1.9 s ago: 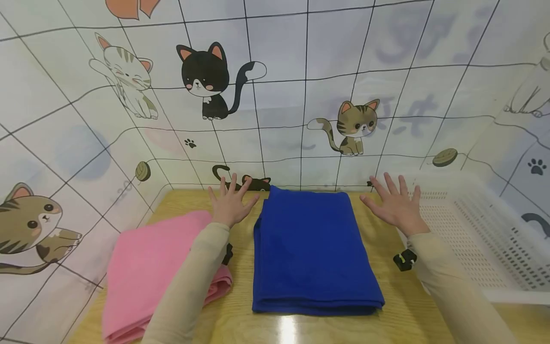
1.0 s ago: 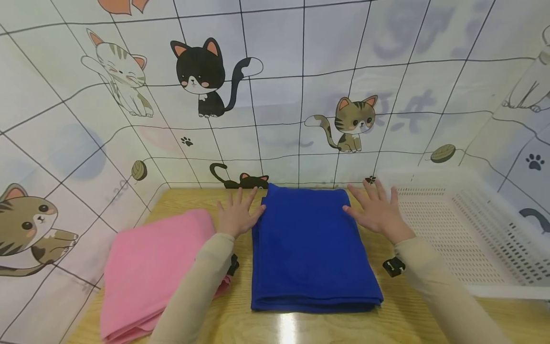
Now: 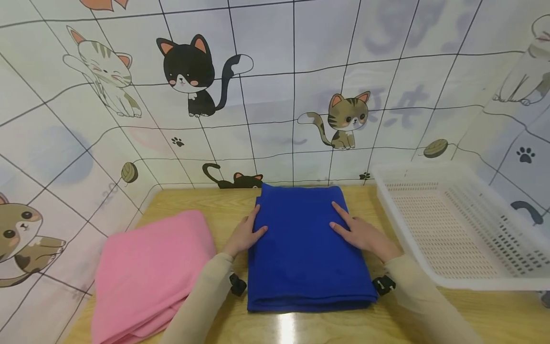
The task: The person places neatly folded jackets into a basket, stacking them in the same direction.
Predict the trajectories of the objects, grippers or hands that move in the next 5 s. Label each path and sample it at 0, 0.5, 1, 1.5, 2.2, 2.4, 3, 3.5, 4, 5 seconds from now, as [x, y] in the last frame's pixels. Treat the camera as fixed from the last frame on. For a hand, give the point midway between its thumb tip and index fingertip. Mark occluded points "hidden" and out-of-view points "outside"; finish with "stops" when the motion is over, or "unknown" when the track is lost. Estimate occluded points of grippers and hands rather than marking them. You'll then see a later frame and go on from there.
folded blue jacket: [305, 241] [304, 243] [303, 246] [302, 244] [301, 243] [298, 245] [304, 244] [317, 242] [327, 234] [351, 226]
left hand: [266, 217] [265, 224] [262, 226] [259, 222] [258, 220] [256, 221] [258, 220] [269, 215] [279, 208] [299, 201]
right hand: [334, 213] [334, 216] [337, 219] [341, 221] [341, 219] [339, 222] [346, 219] [361, 215] [373, 211] [399, 203]

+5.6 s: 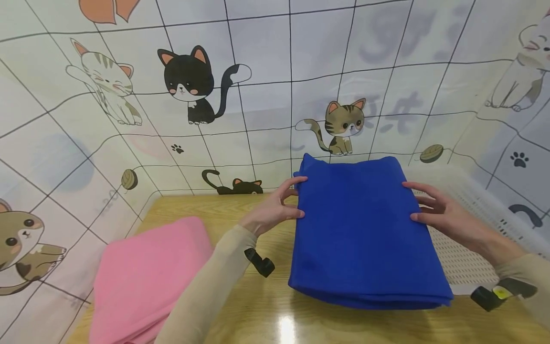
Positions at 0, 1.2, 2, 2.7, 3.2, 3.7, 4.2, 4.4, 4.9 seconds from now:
folded blue jacket: [361, 224] [413, 217] [454, 212] [471, 215] [437, 217] [430, 208] [430, 213] [430, 217] [420, 224]
left hand: [310, 196] [360, 189] [399, 189] [416, 200] [388, 196] [386, 190] [390, 200] [391, 205] [395, 212]
right hand: [412, 199] [454, 186] [490, 178] [489, 170] [459, 181] [447, 177] [453, 186] [455, 192] [452, 200]

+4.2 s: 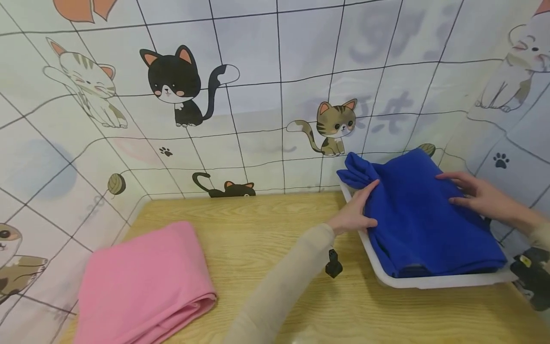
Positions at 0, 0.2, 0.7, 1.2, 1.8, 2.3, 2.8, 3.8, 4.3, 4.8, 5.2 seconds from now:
folded blue jacket: [423, 214] [423, 218] [413, 225] [412, 226] [409, 227] stops
left hand: [382, 202] [384, 207] [388, 214] [391, 242] [382, 245] [348, 249] [326, 254] [284, 271] [248, 270] [214, 268] [190, 267]
right hand: [445, 187] [448, 193] [445, 201] [428, 205] [380, 199] [370, 204] [384, 230] [394, 256] [404, 200] [405, 205] [401, 202]

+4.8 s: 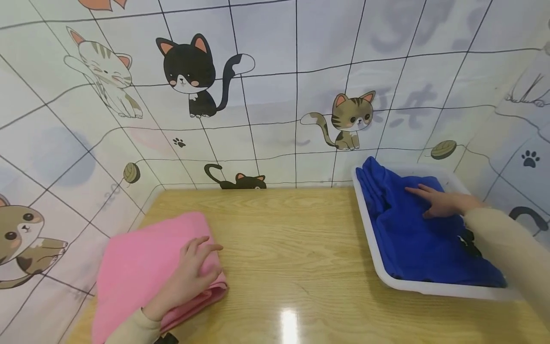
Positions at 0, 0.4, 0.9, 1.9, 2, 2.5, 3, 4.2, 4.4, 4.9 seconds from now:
folded pink jacket: [157, 269] [157, 269] [157, 269] [159, 270] [159, 270] [171, 267] [187, 261] [220, 254] stops
left hand: [225, 260] [202, 258] [168, 259] [123, 258] [123, 258] [136, 255] [149, 254] [181, 245] stops
right hand: [422, 203] [418, 200] [420, 180] [400, 167] [398, 167] [379, 167] [367, 175] [311, 194] [297, 200] [266, 216]

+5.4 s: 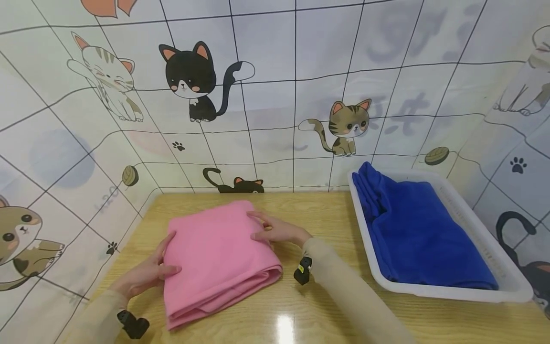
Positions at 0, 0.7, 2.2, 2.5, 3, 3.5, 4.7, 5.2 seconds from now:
folded pink jacket: [218, 255] [219, 253] [243, 223] [251, 220] [264, 218] [278, 215] [328, 210] [359, 204]
left hand: [179, 249] [186, 245] [209, 215] [217, 212] [228, 211] [241, 207] [280, 194] [306, 188]
right hand: [253, 224] [255, 225] [282, 199] [291, 196] [304, 194] [321, 194] [378, 189] [410, 185]

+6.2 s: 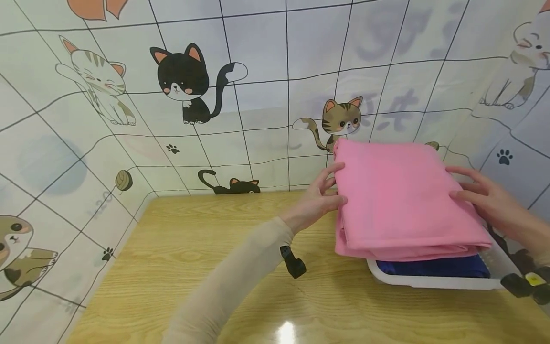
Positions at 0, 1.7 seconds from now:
folded pink jacket: [400, 196] [416, 213]
left hand: [350, 181] [375, 207]

